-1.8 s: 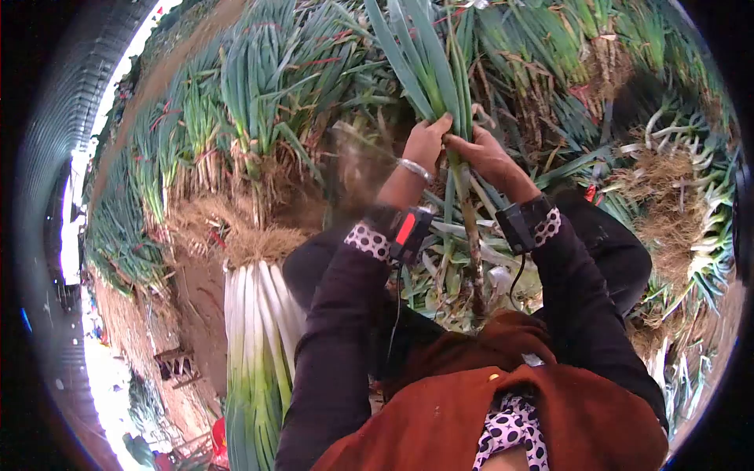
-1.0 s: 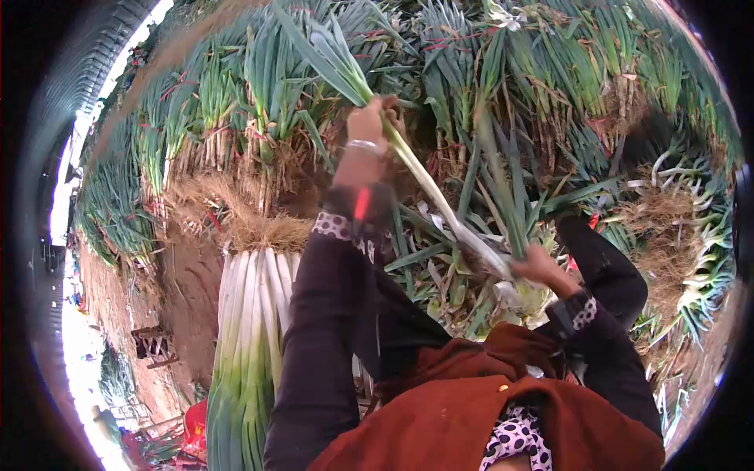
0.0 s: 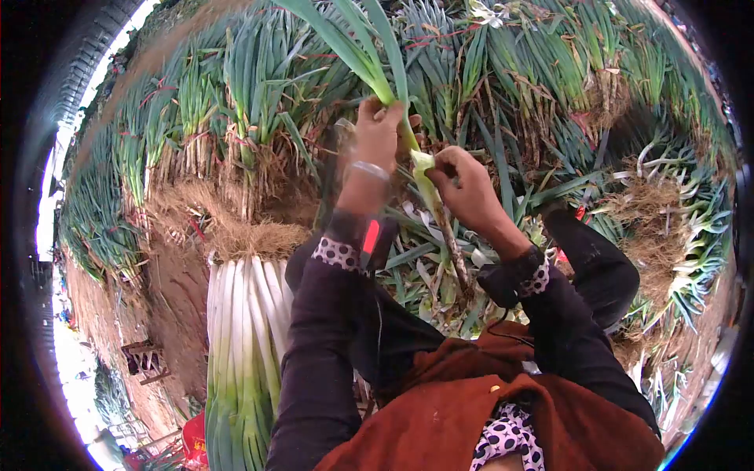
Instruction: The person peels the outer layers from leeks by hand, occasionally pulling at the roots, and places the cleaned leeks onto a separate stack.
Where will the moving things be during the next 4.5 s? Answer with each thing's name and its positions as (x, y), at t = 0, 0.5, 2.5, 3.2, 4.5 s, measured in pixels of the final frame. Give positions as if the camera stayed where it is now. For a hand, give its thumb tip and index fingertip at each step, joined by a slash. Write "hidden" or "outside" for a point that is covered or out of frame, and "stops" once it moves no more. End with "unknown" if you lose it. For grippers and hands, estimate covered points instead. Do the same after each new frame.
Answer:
leek: (409, 139) (390, 134) hidden hidden hidden
leek: hidden hidden hidden (500, 95) (483, 187)
left hand: (399, 103)/(395, 97) (363, 84)/(360, 81) (464, 118)/(468, 115) (460, 154)/(458, 155) (478, 244)/(499, 249)
right hand: (434, 170)/(440, 161) (454, 239)/(447, 247) (602, 148)/(598, 150) (499, 157)/(505, 163) (485, 176)/(475, 179)

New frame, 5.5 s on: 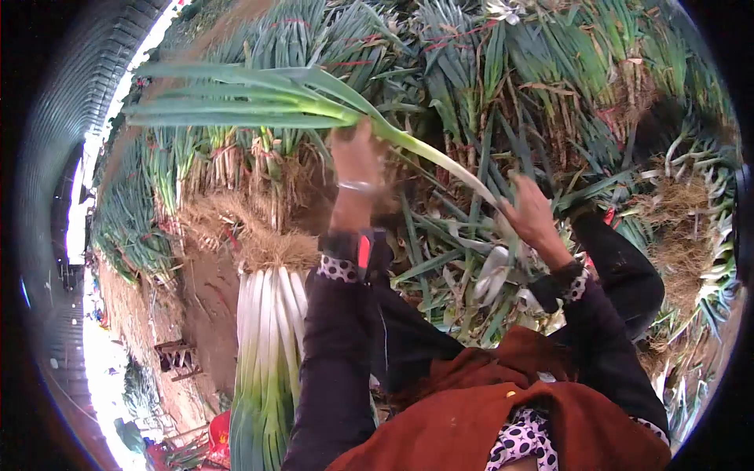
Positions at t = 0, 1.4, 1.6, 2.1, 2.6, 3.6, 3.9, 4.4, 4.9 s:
leek: (383, 132) (375, 172) (389, 164) (410, 163) (388, 158) hidden (737, 194) hidden hidden
left hand: (365, 118)/(355, 110) (323, 112)/(336, 110) (347, 123)/(363, 120) (346, 103)/(366, 99) (337, 116)/(351, 114) (660, 175)/(657, 160) (470, 132)/(476, 136) (423, 158)/(428, 157) (453, 173)/(455, 172)
right hand: (503, 201)/(516, 176) (483, 302)/(498, 312) (544, 345)/(550, 355) (491, 255)/(464, 260) (556, 339)/(560, 348) (707, 222)/(711, 209) (622, 160)/(620, 153) (479, 139)/(491, 142) (486, 155)/(489, 155)

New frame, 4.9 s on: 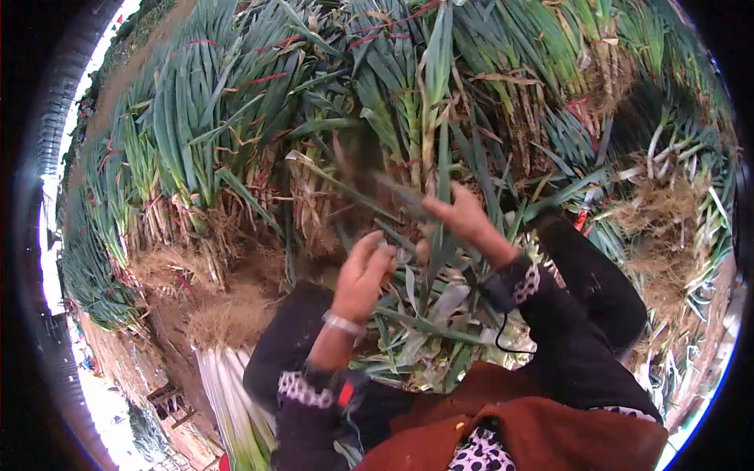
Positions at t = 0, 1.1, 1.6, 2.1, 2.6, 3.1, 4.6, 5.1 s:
leek: (430, 135) (430, 257) (414, 258) (397, 245) (426, 279) (403, 256) (323, 231) (312, 219)
left hand: (382, 249)/(387, 239) (396, 257)/(413, 254) (397, 228)/(401, 224) (379, 216)/(389, 212) (368, 233)/(370, 202) (390, 231)/(386, 216) (243, 166)/(261, 169) (233, 163)/(250, 168)
right hand: (429, 200)/(433, 194) (431, 252)/(419, 248) (408, 279)/(406, 261) (504, 284)/(516, 269) (438, 311)/(421, 299) (425, 287)/(429, 277) (526, 373)/(525, 335) (523, 405)/(526, 401)

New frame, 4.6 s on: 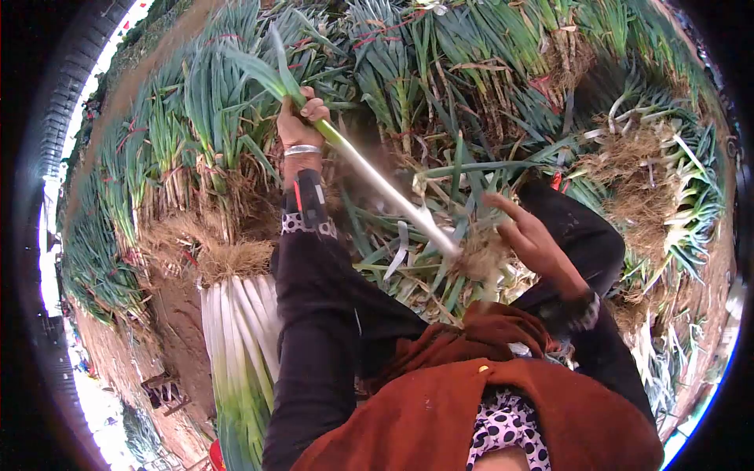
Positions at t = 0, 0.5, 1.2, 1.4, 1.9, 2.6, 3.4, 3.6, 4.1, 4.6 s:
leek: (336, 139) (326, 143) (632, 95) (712, 122) hidden hidden hidden hidden hidden hidden
leek: hidden hidden hidden hidden hidden (415, 51) (423, 44) (442, 72) (411, 149) (357, 133)
left hand: (286, 92)/(300, 90) (273, 100)/(287, 99) (634, 147)/(633, 104) (604, 145)/(602, 118) (355, 112)/(364, 112) (347, 142)/(355, 140) (371, 151)/(378, 153) (394, 160)/(400, 162) (422, 160)/(429, 157) (402, 139)/(410, 136)
right hand: (499, 227)/(491, 199) (515, 308)/(518, 307) (547, 221)/(548, 214) (660, 172)/(670, 154) (480, 121)/(477, 122) (404, 222)/(415, 219) (443, 103)/(448, 94) (458, 149)/(455, 140) (439, 271)/(429, 243) (412, 161)/(411, 163)

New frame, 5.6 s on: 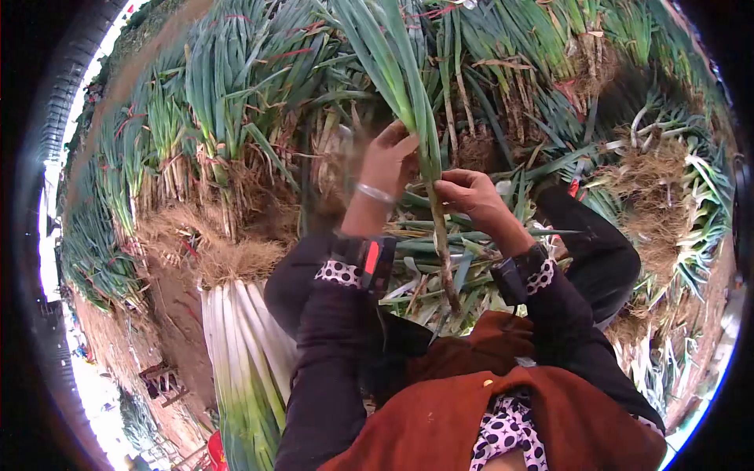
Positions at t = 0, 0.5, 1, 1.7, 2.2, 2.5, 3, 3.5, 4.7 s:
leek: (430, 171) (407, 180) (397, 170) (396, 131) (350, 129) (356, 120) (442, 157) (380, 214) (356, 194)
leek: (461, 82) (461, 82) (461, 82) (461, 82) (459, 63) (462, 61) (455, 167) (425, 180) (410, 175)
left hand: (417, 134)/(420, 120) (393, 128)/(389, 112) (361, 120)/(362, 119) (349, 90)/(355, 92) (375, 128)/(372, 121) (370, 123)/(377, 124) (436, 140)/(434, 141) (416, 149)/(428, 145) (397, 136)/(402, 135)
right hand: (438, 183)/(432, 184) (455, 175)/(443, 171) (515, 303)/(509, 306) (549, 319)/(546, 311) (460, 91)/(474, 91) (465, 90)/(460, 95) (483, 274)/(480, 260) (457, 205)/(452, 198) (413, 190)/(420, 165)

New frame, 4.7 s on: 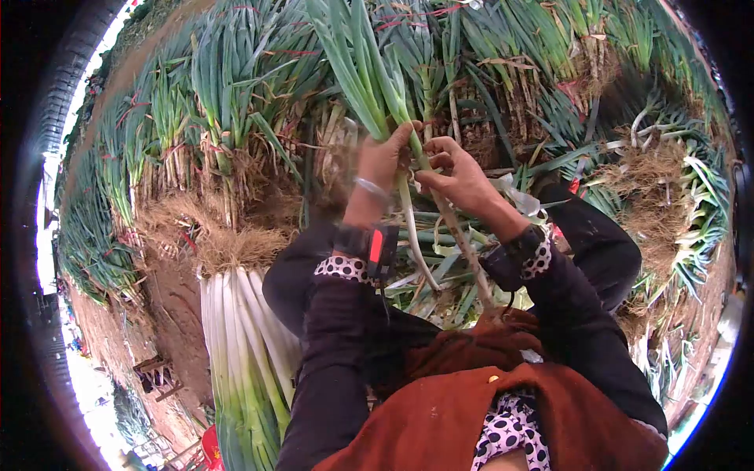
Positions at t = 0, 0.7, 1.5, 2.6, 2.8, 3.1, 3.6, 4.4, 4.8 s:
leek: (391, 147) (394, 151) (391, 150) (396, 149) (398, 151) (371, 146) (339, 144) (376, 148) (367, 151)
leek: (422, 159) (419, 165) (421, 162) (434, 151) (436, 149) (412, 146) (378, 133) (408, 154) (398, 155)
left hand: (409, 121)/(413, 122) (412, 128)/(416, 114) (417, 130)/(411, 130) (423, 129)/(411, 124) (425, 130)/(414, 124) (390, 120)/(385, 117) (354, 114)/(355, 111) (396, 126)/(391, 112) (379, 123)/(377, 115)
right hand: (423, 175)/(430, 152) (430, 186)/(432, 174) (442, 166)/(441, 163) (477, 163)/(474, 151) (457, 166)/(464, 154) (479, 191)/(482, 186) (462, 152)/(466, 134) (432, 169)/(431, 162) (478, 151)/(483, 155)

